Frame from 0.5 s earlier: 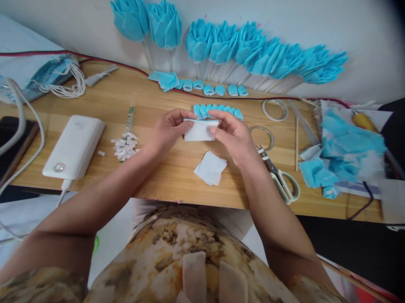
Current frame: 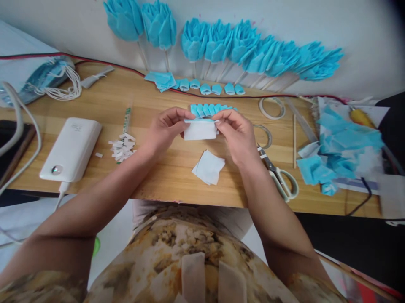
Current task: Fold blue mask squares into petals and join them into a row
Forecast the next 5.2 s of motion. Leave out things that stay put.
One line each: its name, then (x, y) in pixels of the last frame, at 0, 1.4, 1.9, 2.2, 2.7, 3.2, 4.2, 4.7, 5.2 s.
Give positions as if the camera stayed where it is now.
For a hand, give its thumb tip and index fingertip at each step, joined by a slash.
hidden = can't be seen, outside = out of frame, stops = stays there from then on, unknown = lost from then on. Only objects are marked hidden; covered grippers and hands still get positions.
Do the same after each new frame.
blue and white mask fabric square: (200, 129) (196, 135) (191, 137) (192, 137) (194, 129) (200, 133) (191, 123) (193, 122) (195, 124)
left hand: (190, 124)/(192, 120) (199, 128)/(196, 134) (195, 126)/(194, 132) (196, 126)/(196, 131) (195, 120)/(192, 126) (198, 122)/(199, 130) (189, 112)/(184, 117) (192, 118)/(188, 122) (195, 121)/(190, 123)
right hand: (213, 120)/(213, 121) (207, 125)/(204, 122) (202, 130)/(197, 133) (203, 129)/(199, 132) (204, 126)/(207, 105) (202, 128)/(205, 107) (206, 135)/(196, 110) (195, 135)/(193, 136) (198, 131)/(201, 130)

